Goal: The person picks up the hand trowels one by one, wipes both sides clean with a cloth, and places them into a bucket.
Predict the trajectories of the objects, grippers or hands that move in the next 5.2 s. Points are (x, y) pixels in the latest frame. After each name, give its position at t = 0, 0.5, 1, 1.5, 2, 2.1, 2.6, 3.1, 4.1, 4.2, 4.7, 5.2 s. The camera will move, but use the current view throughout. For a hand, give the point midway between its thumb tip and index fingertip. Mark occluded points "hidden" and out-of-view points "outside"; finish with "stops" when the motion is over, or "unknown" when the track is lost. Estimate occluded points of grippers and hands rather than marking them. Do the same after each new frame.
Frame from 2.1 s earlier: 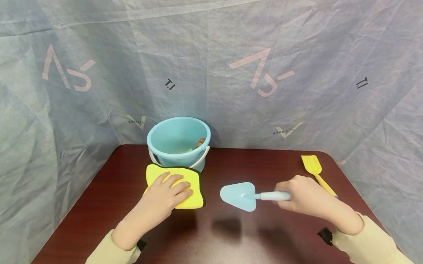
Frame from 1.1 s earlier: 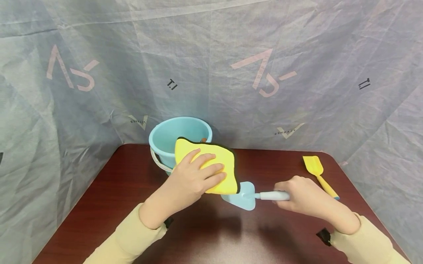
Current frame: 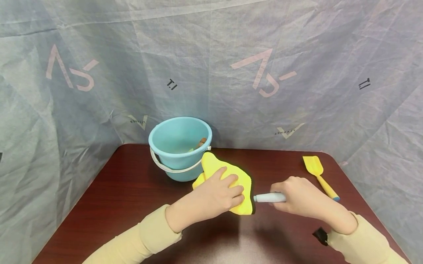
yellow cloth with black trim: (225, 183) (223, 185) (218, 187) (208, 189) (197, 191) (194, 191) (187, 192) (195, 194) (228, 209) (231, 210) (238, 213) (232, 212)
light blue trowel with white handle: (256, 198) (255, 199) (251, 199) (253, 201) (254, 199) (254, 199) (256, 194) (254, 192) (248, 188) stops
left hand: (236, 196) (236, 200) (230, 201) (219, 202) (207, 202) (205, 203) (191, 195) (193, 188) (227, 194) (230, 195) (237, 201) (233, 199)
right hand: (277, 202) (275, 203) (278, 203) (282, 203) (285, 203) (285, 203) (289, 200) (287, 198) (278, 195) (277, 195) stops

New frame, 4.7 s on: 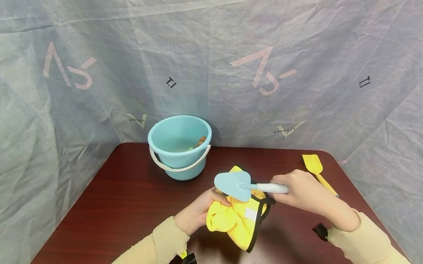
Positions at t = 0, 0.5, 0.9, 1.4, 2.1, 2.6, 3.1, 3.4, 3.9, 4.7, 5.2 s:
yellow cloth with black trim: (238, 212) (233, 211) (224, 208) (212, 203) (196, 200) (185, 197) (186, 200) (195, 204) (213, 208) (241, 212) (236, 213)
left hand: (237, 200) (233, 198) (224, 195) (210, 191) (193, 191) (181, 189) (183, 189) (193, 193) (214, 197) (241, 202) (237, 201)
right hand: (276, 193) (275, 194) (283, 192) (286, 193) (288, 194) (286, 194) (288, 193) (288, 193) (286, 192) (282, 192) (280, 191)

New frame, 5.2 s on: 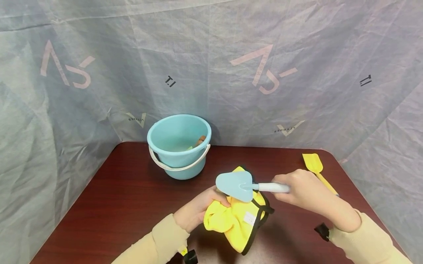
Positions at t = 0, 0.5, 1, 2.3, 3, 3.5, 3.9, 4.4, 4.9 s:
yellow cloth with black trim: (236, 213) (226, 211) (216, 206) (196, 203) (184, 199) (194, 202) (204, 203) (215, 203) (228, 208)
light blue trowel with white handle: (249, 186) (250, 186) (252, 187) (256, 190) (257, 188) (256, 186) (254, 184) (250, 183) (247, 182)
left hand: (236, 201) (226, 198) (215, 195) (193, 195) (181, 191) (193, 193) (203, 193) (215, 193) (229, 195)
right hand: (280, 191) (282, 192) (287, 192) (291, 194) (292, 193) (290, 193) (290, 191) (286, 189) (280, 189)

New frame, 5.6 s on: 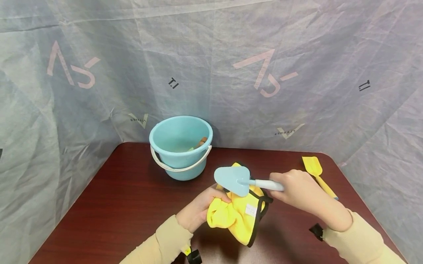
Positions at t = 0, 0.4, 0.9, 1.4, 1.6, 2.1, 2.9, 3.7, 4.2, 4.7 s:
yellow cloth with black trim: (238, 208) (236, 207) (228, 205) (219, 202) (215, 199) (207, 198) (194, 198) (169, 196) (155, 194) hidden
left hand: (239, 197) (235, 195) (228, 194) (218, 190) (214, 189) (204, 188) (191, 190) (165, 190) (150, 190) unknown

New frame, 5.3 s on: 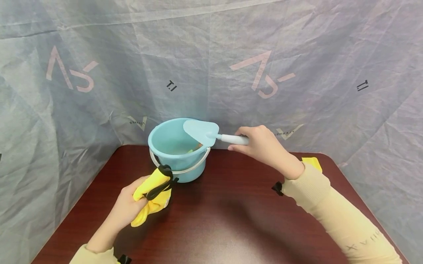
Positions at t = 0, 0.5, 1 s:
yellow cloth with black trim: (153, 194) (163, 191) hidden
light blue trowel with white handle: (214, 136) (199, 127) hidden
left hand: (151, 189) (160, 195) unknown
right hand: (234, 146) (218, 133) unknown

